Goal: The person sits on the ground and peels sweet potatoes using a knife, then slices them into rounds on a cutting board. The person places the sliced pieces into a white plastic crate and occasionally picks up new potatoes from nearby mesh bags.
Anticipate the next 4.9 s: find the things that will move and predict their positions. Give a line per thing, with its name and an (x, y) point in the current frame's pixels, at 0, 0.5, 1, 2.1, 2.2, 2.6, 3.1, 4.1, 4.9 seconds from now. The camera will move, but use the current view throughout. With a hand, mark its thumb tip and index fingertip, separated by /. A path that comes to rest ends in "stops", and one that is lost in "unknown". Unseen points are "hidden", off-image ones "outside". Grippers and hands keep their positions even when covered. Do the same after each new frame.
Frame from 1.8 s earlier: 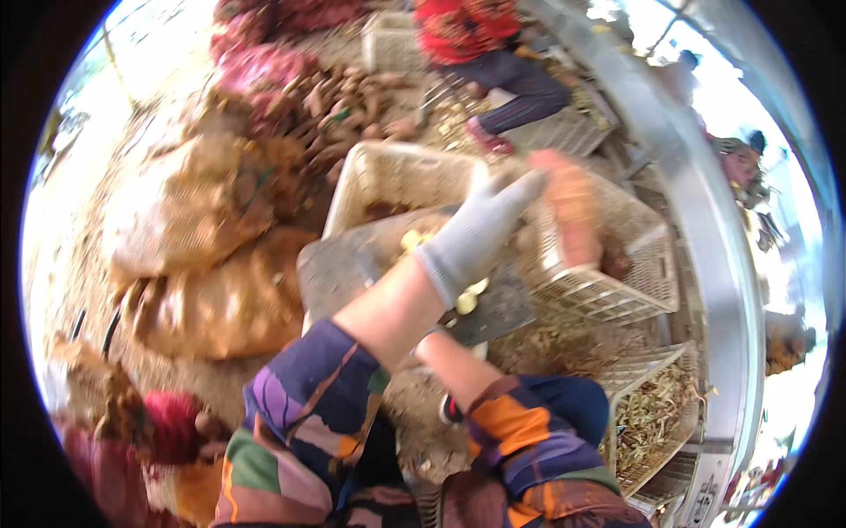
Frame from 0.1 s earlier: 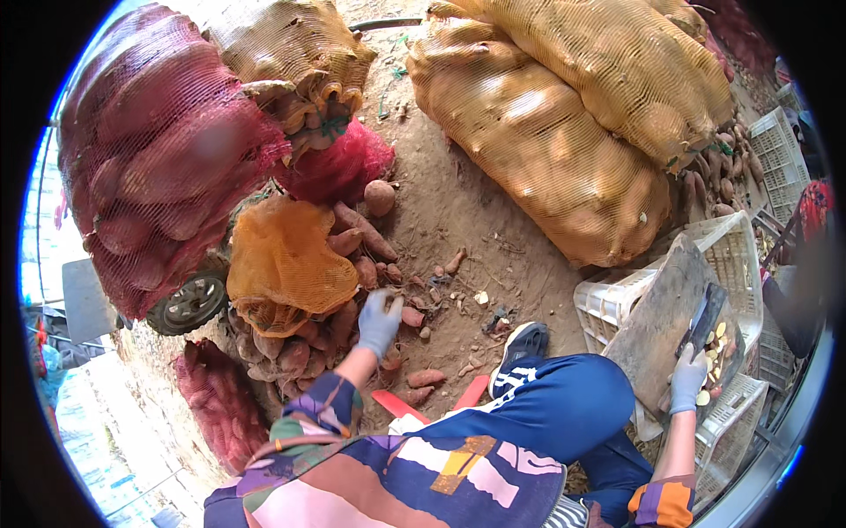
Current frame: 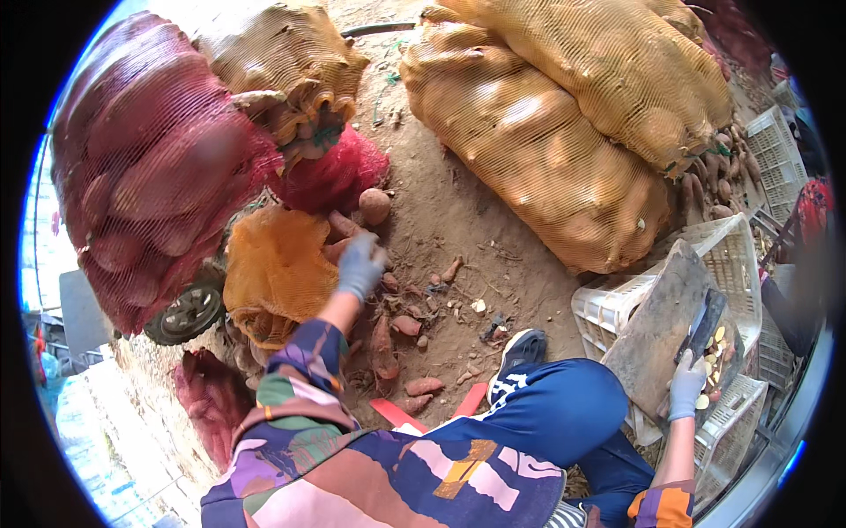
cleaver knife: (705, 323) (706, 328) (705, 331) (696, 338) (707, 362) (677, 371) (677, 337) (674, 354) (670, 380)
small round sweet potato: (374, 205) (374, 205) (373, 209) (681, 344) (683, 353) (688, 355) (683, 358) (674, 364) (669, 368)
long pointed sweet potato: (337, 249) (366, 300) (380, 280) stops
left hand: (383, 255)/(377, 243) (376, 278)/(357, 279) (379, 210)/(361, 197) (655, 358)/(676, 315) (654, 360)/(680, 317) (662, 365)/(676, 315) (653, 362)/(680, 322) (636, 362)/(677, 342) (638, 365)/(676, 341)
right hand: (688, 353)/(688, 354) (690, 359)/(694, 361) (688, 358)/(694, 358) (675, 368)/(670, 374) (678, 388)/(672, 396) (655, 406)/(650, 414) (658, 371)/(650, 375) (653, 391)/(648, 395) (645, 412)/(639, 421)

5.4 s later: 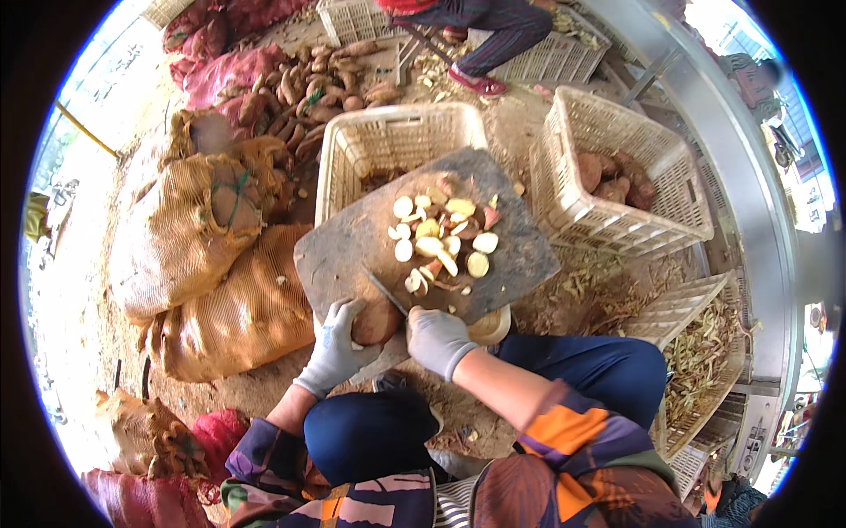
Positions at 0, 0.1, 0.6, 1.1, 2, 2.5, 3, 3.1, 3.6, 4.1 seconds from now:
cleaver knife: (386, 293) (382, 289) (422, 286) (419, 265) (415, 267) (408, 247) (408, 263) (413, 270) (377, 289) (400, 261)
small round sweet potato: (374, 321) (363, 318) (573, 201) hidden hidden hidden hidden hidden hidden hidden
tapered sweet potato with roots: hidden hidden hidden (368, 477) (289, 424) (364, 293) (325, 282) (344, 303) stops
left hand: (374, 346)/(359, 303) (365, 337)/(350, 299) (359, 194)/(411, 180) (351, 498)/(353, 498) (285, 431)/(298, 413) (378, 317)/(353, 291) (336, 292)/(332, 274) (331, 306)/(330, 289) (347, 327)/(337, 313) (313, 318)/(338, 313)
right hand: (417, 326)/(419, 330) (409, 321)/(413, 325) (424, 315)/(437, 318) (434, 294)/(442, 301) (434, 303)/(447, 299) (431, 290)/(448, 292) (425, 302)/(440, 306) (431, 310)/(446, 314) (422, 315)/(425, 313) (421, 298)/(435, 302)

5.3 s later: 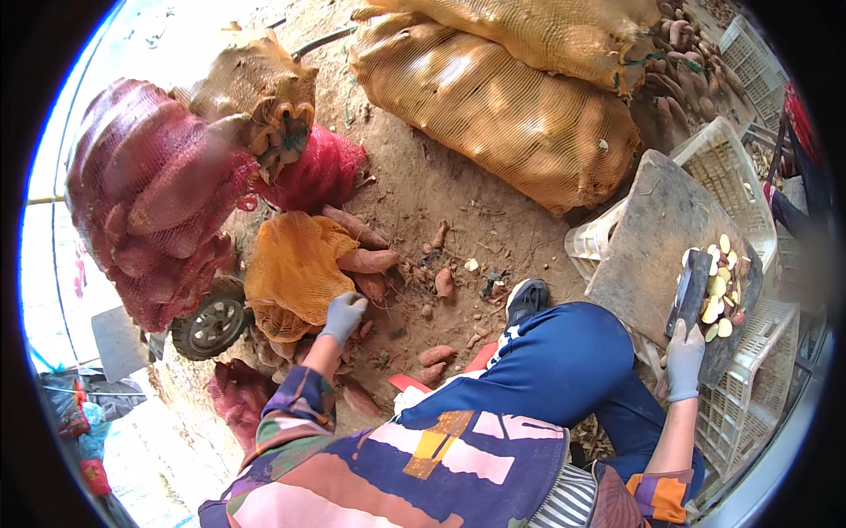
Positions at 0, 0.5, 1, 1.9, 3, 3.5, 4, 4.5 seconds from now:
cleaver knife: (690, 290) (694, 293) (687, 288) (668, 266) (698, 257) (686, 265) (712, 262) (720, 254)
long pointed sweet potato: (368, 260) (367, 262) (421, 219) (712, 238) (727, 285) (802, 395) hidden hidden
empty orange mesh bag: (297, 271) (297, 271) (297, 271) (297, 271) hidden hidden (301, 269) (268, 241)
left hand: (364, 295)/(361, 290) (377, 280)/(381, 257) (329, 218)/(352, 189) (702, 200)/(695, 173) (739, 259)/(725, 244) (768, 242)/(765, 257) (307, 314)/(321, 324) (252, 258)/(259, 255)
right hand: (680, 322)/(677, 323) (685, 327)/(684, 327) (672, 323)/(673, 331) (660, 300)/(654, 306) (687, 287)/(680, 293) (682, 285)/(675, 294) (708, 291)/(705, 293) (710, 280)/(714, 287)

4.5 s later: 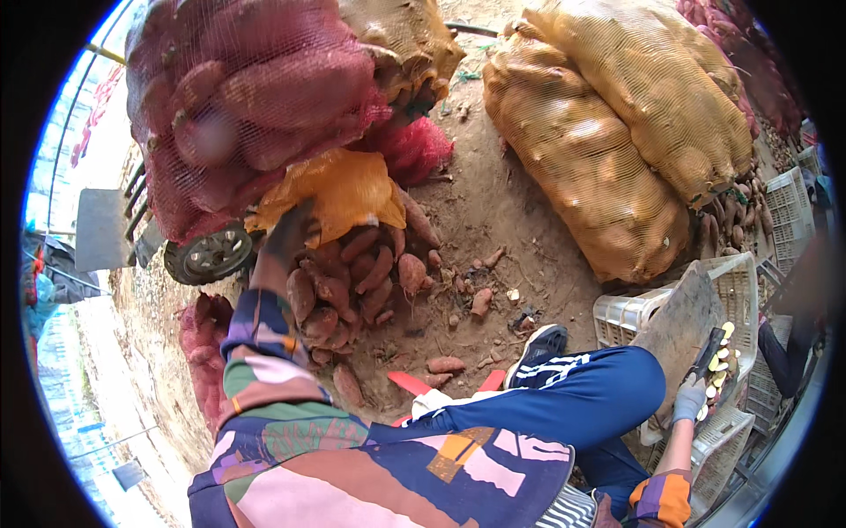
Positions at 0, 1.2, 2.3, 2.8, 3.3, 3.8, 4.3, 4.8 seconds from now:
cleaver knife: (707, 354) (719, 361) (679, 395) (706, 380) (691, 369) (685, 345) (704, 377) (695, 343)
empty orange mesh bag: (330, 194) (372, 206) stops
large long sweet potato: hidden (370, 333) (451, 310) (693, 307) (684, 323) (693, 314) (665, 332) (663, 321)
left hand: (299, 203)/(305, 203) (327, 310)/(315, 311) (444, 302)/(430, 270) (677, 283)/(677, 267) (680, 315)/(678, 284) (707, 311)/(703, 281) (666, 356)/(685, 322) (673, 348)/(688, 318)
right hand: (693, 371)/(694, 378) (704, 380)/(698, 383) (664, 425)/(663, 426) (686, 407)/(681, 411) (674, 399)/(669, 401) (666, 373)/(659, 375) (683, 405)/(676, 410) (677, 368)/(669, 369)

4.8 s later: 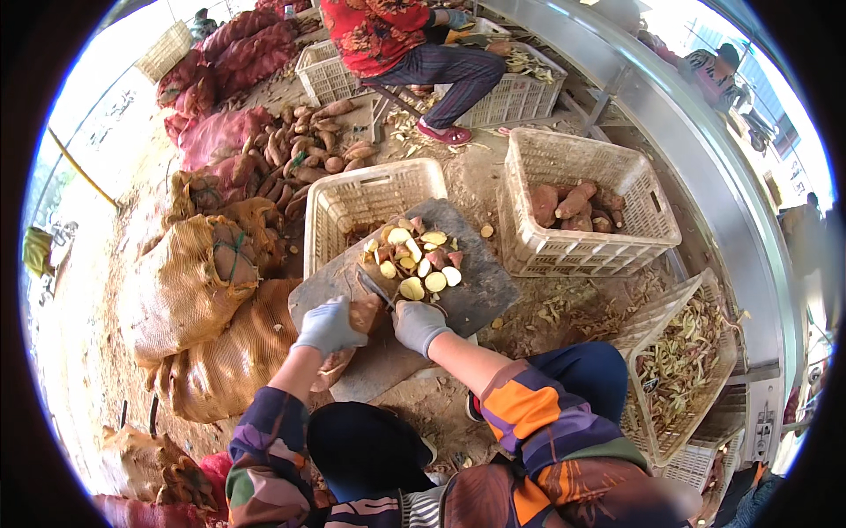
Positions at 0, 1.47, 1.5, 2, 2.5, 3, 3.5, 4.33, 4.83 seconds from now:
cleaver knife: (374, 286) (420, 261) (421, 261) (417, 269) (390, 290) (387, 297) (401, 304) (353, 317) (381, 325)
large long sweet potato: (346, 333) hidden hidden hidden (571, 194) stops
oval sweet potato: (344, 489) (344, 489) (344, 489) (305, 447) (366, 314) (375, 316) (329, 332) (332, 346) (464, 209)
left hand: (362, 335)/(341, 306) (325, 473)/(324, 477) (344, 472)/(339, 477) (323, 455)/(299, 441) (379, 339)/(356, 309) (384, 339)/(359, 312) (332, 331)/(311, 316) (327, 351)/(321, 339) (298, 224)/(352, 200)
right hand: (396, 314)/(402, 318) (439, 284)/(447, 286) (439, 284)/(447, 286) (430, 299)/(446, 302) (413, 321)/(426, 323) (411, 319)/(420, 321) (417, 335)/(428, 338) (377, 344)/(384, 347) (387, 336)/(401, 341)

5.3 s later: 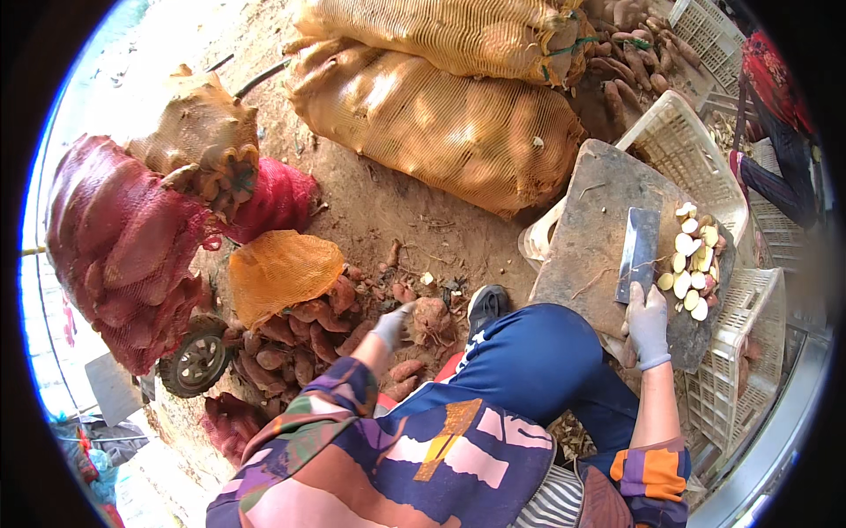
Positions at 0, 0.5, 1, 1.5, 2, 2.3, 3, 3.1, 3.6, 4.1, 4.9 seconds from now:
cleaver knife: (638, 253) (630, 254) (651, 260) (637, 287) (632, 271) (631, 274) (627, 283) (628, 279) (625, 241) (612, 271) (638, 310)
large round sweet potato: (430, 318) (426, 290) (629, 242) (617, 264) (616, 259) (610, 263) (599, 255) (599, 257) (609, 262) (608, 253) (608, 253)
left hand: (405, 306)/(401, 313) (422, 288)/(434, 275) (627, 245)/(626, 205) (616, 274)/(625, 237) (612, 275)/(621, 237) (606, 267)/(615, 230) (593, 260)/(602, 221) (596, 263)/(603, 222) (606, 265)/(616, 223) (611, 263)/(620, 219) (603, 269)/(610, 213)
right hand: (630, 282)/(627, 294) (625, 283)/(623, 295) (627, 301)/(625, 314) (619, 330)/(618, 340) (617, 319)/(614, 325) (615, 296)/(609, 300) (611, 332)/(613, 339) (612, 330)/(616, 335) (617, 289)/(610, 289) (604, 313)/(602, 305) (625, 342)/(627, 339)

